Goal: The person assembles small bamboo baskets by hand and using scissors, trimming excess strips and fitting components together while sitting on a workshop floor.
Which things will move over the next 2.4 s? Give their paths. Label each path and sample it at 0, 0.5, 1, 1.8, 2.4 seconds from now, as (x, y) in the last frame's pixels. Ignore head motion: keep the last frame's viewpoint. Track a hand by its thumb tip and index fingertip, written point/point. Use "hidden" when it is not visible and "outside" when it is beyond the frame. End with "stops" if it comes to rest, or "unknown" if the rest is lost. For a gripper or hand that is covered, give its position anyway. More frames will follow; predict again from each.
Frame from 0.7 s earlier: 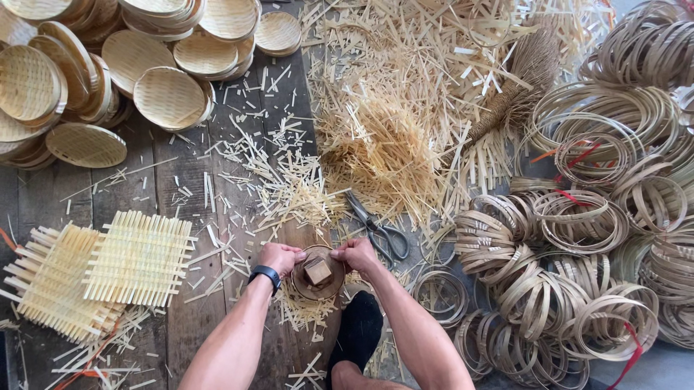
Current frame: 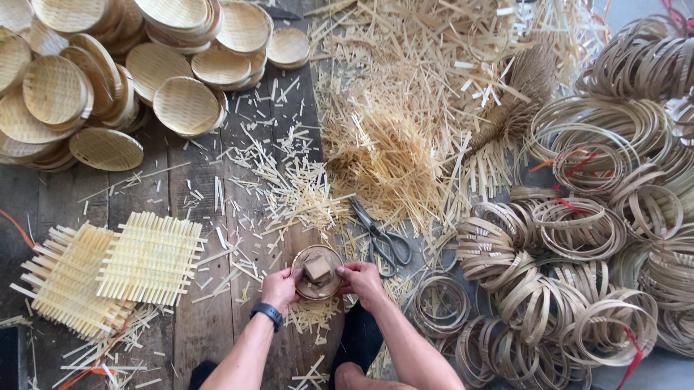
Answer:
round wooden mold with block handle: (318, 272) (313, 260) (326, 261) (316, 261) (296, 256)
pale square woven bamboo mat: (151, 259) (151, 259) (151, 259) (151, 259) (143, 245)
left hand: (298, 269)/(304, 267) (297, 273)/(300, 268) (309, 248)/(312, 239) (272, 228)/(277, 251) (161, 266)/(144, 304)
right hand: (339, 267)/(340, 268) (337, 260)/(336, 272) (327, 259)/(328, 256) (333, 263)/(326, 256) (308, 260)/(306, 258)

